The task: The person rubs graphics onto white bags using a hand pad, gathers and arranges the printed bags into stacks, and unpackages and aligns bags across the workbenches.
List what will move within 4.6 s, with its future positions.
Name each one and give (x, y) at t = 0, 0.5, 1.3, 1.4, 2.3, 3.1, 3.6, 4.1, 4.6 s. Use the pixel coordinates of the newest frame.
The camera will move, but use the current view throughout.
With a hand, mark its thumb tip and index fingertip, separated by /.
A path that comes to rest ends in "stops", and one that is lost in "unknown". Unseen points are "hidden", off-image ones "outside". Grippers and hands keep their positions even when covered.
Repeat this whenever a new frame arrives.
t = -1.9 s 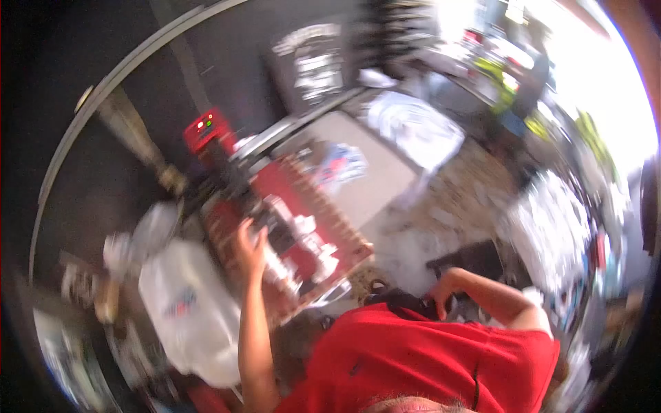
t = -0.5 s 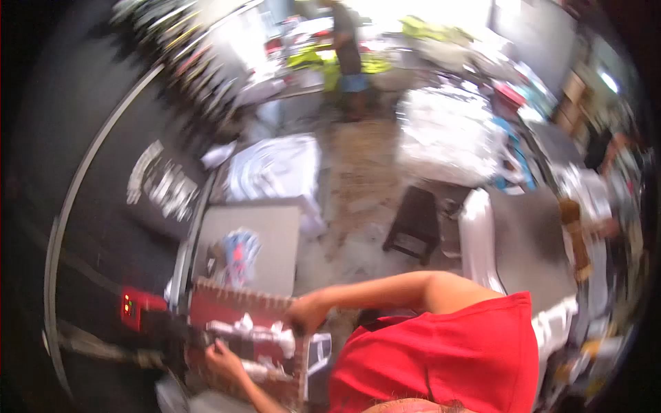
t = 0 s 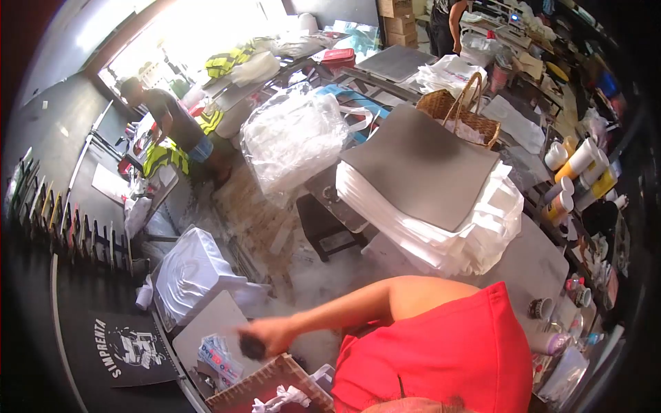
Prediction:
black hand pad: (260, 347) (224, 277) outside outside (287, 338) (320, 315) (344, 377) (352, 373) outside
red heat press lid: (271, 392) (271, 392) outside outside outside stops

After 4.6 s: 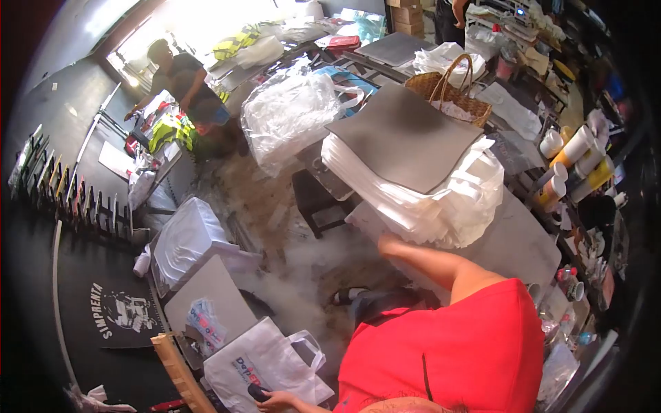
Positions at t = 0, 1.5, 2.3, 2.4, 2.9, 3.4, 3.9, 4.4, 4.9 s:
black hand pad: (258, 393) (231, 348) (241, 366) (256, 385) (237, 355) (245, 360) (253, 365) (269, 398) (259, 383)
left hand: (263, 381)/(256, 390) (234, 355)/(228, 352) (245, 370)/(237, 370) (260, 387)/(252, 387) (238, 357)/(233, 359) (268, 382)/(253, 389) (257, 369)/(244, 369) (275, 397)/(266, 407) (366, 361)/(376, 357)
right hand: (383, 252)/(386, 246) (385, 248)/(383, 239) (383, 247)/(382, 240) (383, 249)/(383, 242) (381, 245)/(381, 240) (380, 246)/(380, 240) (270, 356)/(246, 356) (274, 404)/(264, 407) (264, 389)/(251, 387)

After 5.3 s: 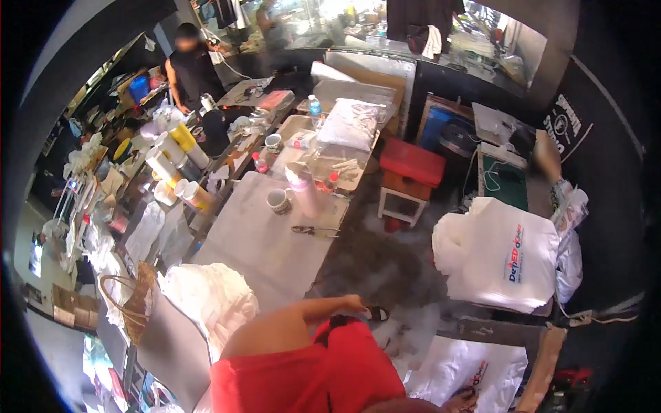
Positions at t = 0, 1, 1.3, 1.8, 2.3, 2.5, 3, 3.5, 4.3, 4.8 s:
black hand pad: (467, 394) (478, 371) (469, 384) (490, 371) (487, 361) (473, 365) (486, 375) hidden hidden hidden
left hand: (367, 311)/(358, 308) (376, 329)/(372, 323) (438, 356)/(429, 357) (473, 351)/(481, 350) (471, 355)/(478, 354) (470, 359)/(476, 358) (459, 353)/(469, 349) (363, 306)/(359, 304) (387, 304)/(385, 302) (428, 337)/(429, 329)
right hand: (470, 384)/(478, 384) (476, 360)/(485, 360) (476, 378)/(487, 377) (494, 364)/(503, 363) (493, 360)/(504, 357) (475, 361)/(489, 362) (481, 370)/(486, 370) outside outside (448, 398)/(465, 400)

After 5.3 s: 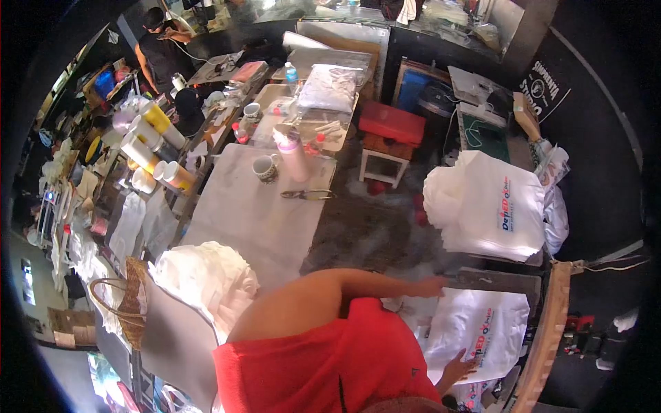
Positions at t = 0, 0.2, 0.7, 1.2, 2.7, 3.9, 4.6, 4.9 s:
white printed tote bag: (477, 335) (477, 336) (482, 331) (478, 315) (503, 196) (501, 235) (499, 219) (499, 219)
left hand: (444, 294)/(444, 286) (451, 298)/(443, 301) (455, 311)/(457, 304) (453, 290)/(450, 285) (477, 165)/(469, 165) (484, 200)/(481, 198) (493, 225)/(506, 218) (493, 227)/(504, 220)
right hand: (464, 348)/(478, 356) (460, 372)/(470, 377) (455, 371)/(456, 372) (438, 362)/(442, 355) (509, 238)/(507, 240) (446, 255)/(442, 257) (390, 295)/(382, 304) (348, 305)/(341, 312)

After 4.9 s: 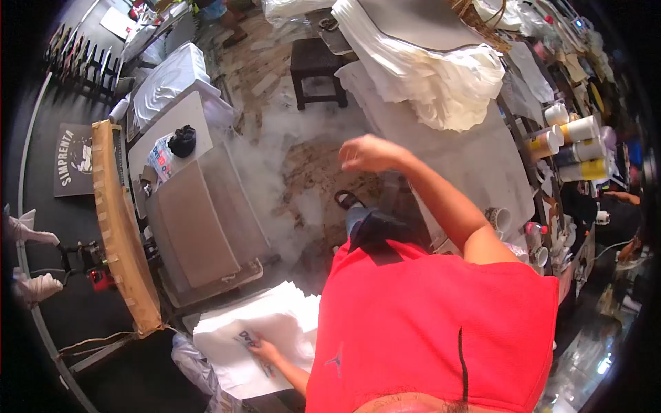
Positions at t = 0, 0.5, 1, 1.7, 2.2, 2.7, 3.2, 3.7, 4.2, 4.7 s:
white printed tote bag: (254, 343) (254, 343) (254, 343) (254, 343) (254, 343) (254, 343) (262, 336) (266, 331) (283, 322) (341, 255)
stack of printed white bags: (258, 339) (258, 339) (258, 339) (258, 339) (258, 339) (258, 339) (268, 332) (272, 328) (281, 320) (336, 252)
left hand: (255, 331)/(248, 343) (245, 334)/(241, 343) (238, 309)/(230, 311) (242, 290)/(236, 287) (250, 278)/(247, 276) (275, 382)/(279, 384) (283, 359)/(288, 348) (287, 355)/(293, 341) (279, 357)/(281, 345) (259, 302)/(263, 298)
right hand: (347, 161)/(346, 151) (400, 49)/(410, 38) (404, 41)/(405, 42) (413, 31)/(417, 36) (404, 32)/(400, 27) (262, 284)/(253, 267) (249, 304)/(260, 300) (258, 302)/(259, 294) (334, 299)/(318, 282) (429, 268)/(418, 249)

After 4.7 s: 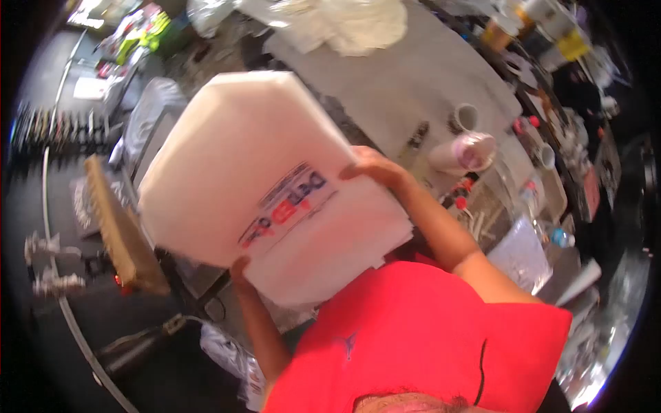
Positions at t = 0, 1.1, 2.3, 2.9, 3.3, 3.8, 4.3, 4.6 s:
white printed tote bag: (274, 191) (206, 229) stops
stack of printed white bags: (274, 191) (209, 230) stops
pink water bottle: (462, 153) (462, 153) (462, 153) (496, 159) (521, 221) stops
patterned mug: (463, 118) (463, 118) (463, 118) (463, 118) (463, 118) (466, 120) (491, 178) (492, 192)
left hand: (240, 261)/(245, 257) (213, 268)/(215, 262) (199, 267)/(206, 259) (200, 263)/(206, 255) (200, 266)/(205, 259) stops
right hand: (342, 175)/(335, 162) (226, 200)/(230, 195) (361, 178)/(369, 177) (484, 157)/(513, 160) (515, 214)/(534, 226) (469, 135)/(483, 137) (484, 186)/(485, 192) (479, 210)/(486, 212)

